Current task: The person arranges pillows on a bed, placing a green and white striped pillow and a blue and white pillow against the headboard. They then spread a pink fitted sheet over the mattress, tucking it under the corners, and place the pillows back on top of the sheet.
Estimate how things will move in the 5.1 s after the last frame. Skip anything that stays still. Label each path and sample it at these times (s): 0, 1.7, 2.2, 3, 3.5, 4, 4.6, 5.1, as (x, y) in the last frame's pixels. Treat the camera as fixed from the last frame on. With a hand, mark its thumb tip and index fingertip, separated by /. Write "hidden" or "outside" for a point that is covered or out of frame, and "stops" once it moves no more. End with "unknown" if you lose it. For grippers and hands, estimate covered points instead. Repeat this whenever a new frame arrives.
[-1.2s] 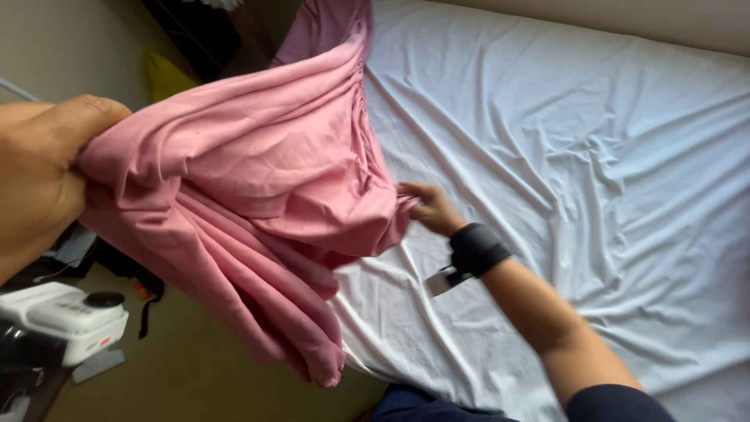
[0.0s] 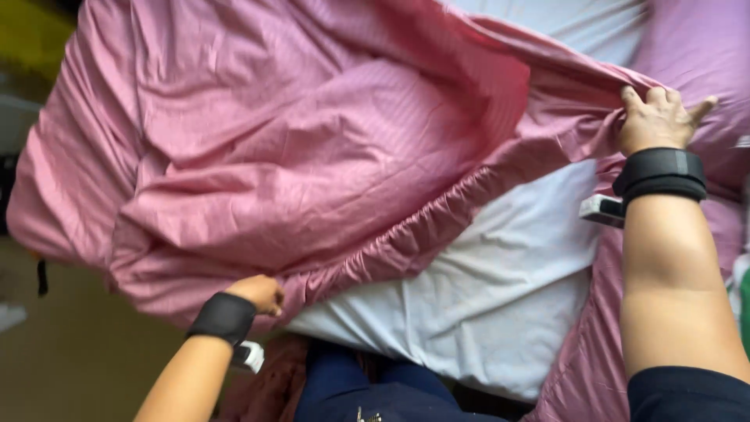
pink fitted sheet: (293, 152) (274, 223) (240, 234) (307, 244) (300, 214) (274, 213) (273, 123) (273, 123)
left hand: (276, 317)/(279, 306) (249, 321)/(250, 309) (126, 265)/(131, 254) (236, 369)/(250, 362) (238, 364)/(248, 347) (239, 340)/(246, 321) (182, 243)/(196, 218) (308, 152)/(315, 144)

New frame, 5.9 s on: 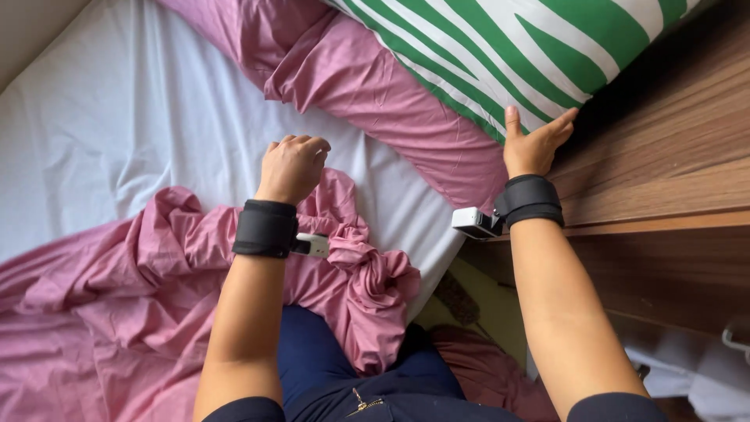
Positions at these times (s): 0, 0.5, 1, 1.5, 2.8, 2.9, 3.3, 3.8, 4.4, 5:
green and white striped pillow: (516, 53) (509, 19) (484, 30) (449, 199) outside outside outside outside outside outside
left hand: (322, 151)/(325, 151) (275, 244)/(270, 237) (277, 302)/(276, 294) (329, 374)/(288, 347) outside outside outside outside outside (262, 313)/(256, 320)
right hand: (510, 109)/(577, 109) (501, 64)/(495, 80) (514, 89)/(515, 104) (376, 299)/(376, 308) outside outside outside outside outside/(359, 406) (427, 243)/(445, 226)

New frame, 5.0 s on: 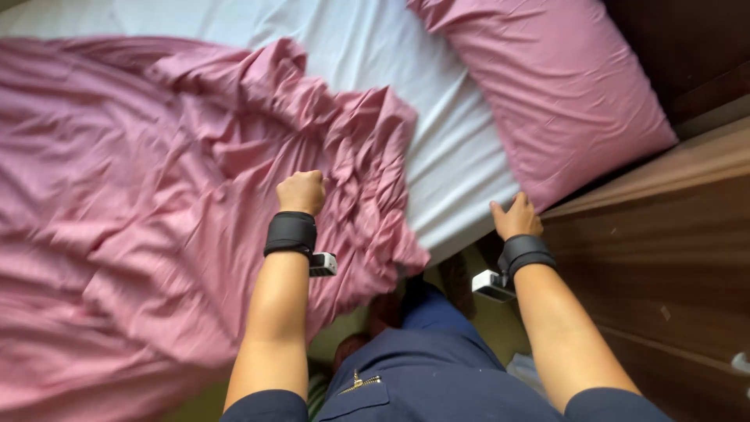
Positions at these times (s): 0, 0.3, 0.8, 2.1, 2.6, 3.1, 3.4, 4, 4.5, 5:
pink pillow: (562, 88) (539, 94) (521, 108) (173, 321) outside outside outside outside outside hidden
left hand: (325, 181)/(316, 186) (408, 101)/(399, 105) (480, 65)/(489, 43) (63, 382)/(72, 375) outside outside outside outside (128, 389)/(135, 377) (332, 142)/(335, 145)
right hand: (490, 205)/(514, 200) (507, 178)/(538, 181) (503, 179)/(512, 193) (269, 238)/(268, 237) (222, 412)/(230, 401) outside outside outside (303, 263)/(322, 240) (472, 106)/(490, 113)

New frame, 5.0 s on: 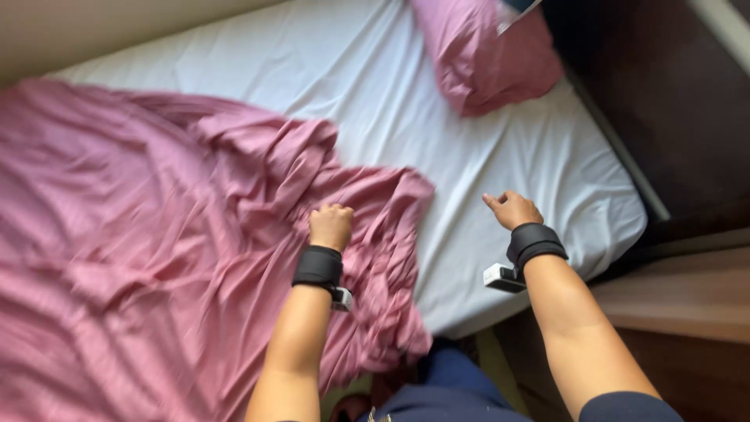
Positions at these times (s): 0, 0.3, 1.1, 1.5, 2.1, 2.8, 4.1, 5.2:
blue and white patterned pillow: (519, 9) (519, 9) outside outside outside (495, 34) (381, 361) outside
left hand: (344, 218)/(347, 221) (412, 152)/(417, 150) (385, 129)/(397, 120) (357, 149)/(361, 143) (369, 157)/(375, 154) (357, 161)/(354, 148) (314, 295)/(310, 295) outside
right hand: (483, 198)/(501, 205) (512, 111)/(525, 122) (506, 21)/(513, 31) (479, 44)/(489, 56) (489, 36)/(497, 50) (437, 108)/(447, 123) outside outside

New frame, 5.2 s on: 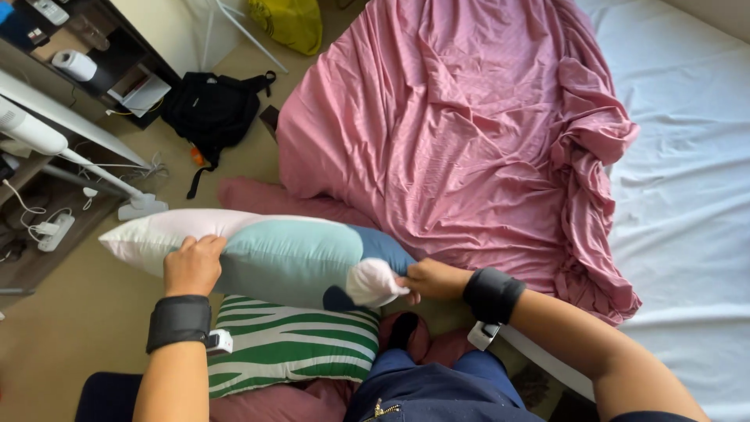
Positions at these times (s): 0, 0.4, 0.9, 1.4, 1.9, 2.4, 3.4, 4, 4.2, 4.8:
blue and white patterned pillow: (270, 256) (260, 288) (288, 244) stops
pink pillow: outside outside outside outside outside outside outside (730, 253) (670, 250) (548, 271)
left hand: (209, 251)/(220, 248) (187, 270)/(193, 267) (365, 200)/(361, 200) (597, 208)/(596, 205) (671, 264)/(673, 261) (651, 250)/(650, 246) (668, 251)/(656, 237) (607, 293)/(588, 233) (568, 303)/(557, 272) (453, 285)/(469, 283)
right hand: (396, 283)/(407, 294) (382, 295)/(382, 296) (489, 244)/(499, 249) (708, 306)/(706, 328) outside outside outside (644, 254)/(640, 255) (585, 261)/(583, 262) (699, 332)/(726, 271)

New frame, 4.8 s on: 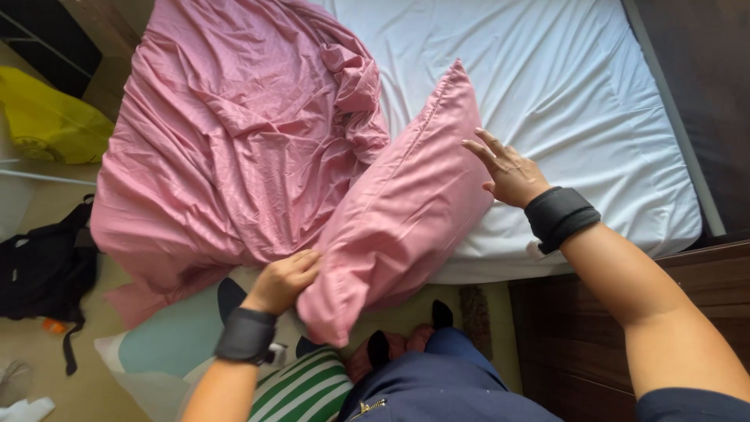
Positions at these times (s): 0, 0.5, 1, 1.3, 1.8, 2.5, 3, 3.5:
pink fitted sheet: (240, 135) (240, 135) (240, 135) (240, 135) (240, 135) (274, 181) (289, 150) (281, 132)
pink pillow: (398, 211) (328, 293) (233, 392) outside outside stops
left hand: (308, 274)/(319, 263) (202, 412)/(211, 384) outside outside (272, 290)/(265, 281) (462, 235)/(464, 208) (431, 157)/(432, 125) (366, 129)/(359, 131)
right hand: (484, 188)/(464, 140) (410, 225)/(372, 183) (335, 303)/(330, 305) (300, 363)/(301, 357) (382, 249)/(385, 232) (477, 202)/(473, 203) (478, 185)/(468, 175) (545, 132)/(540, 125)

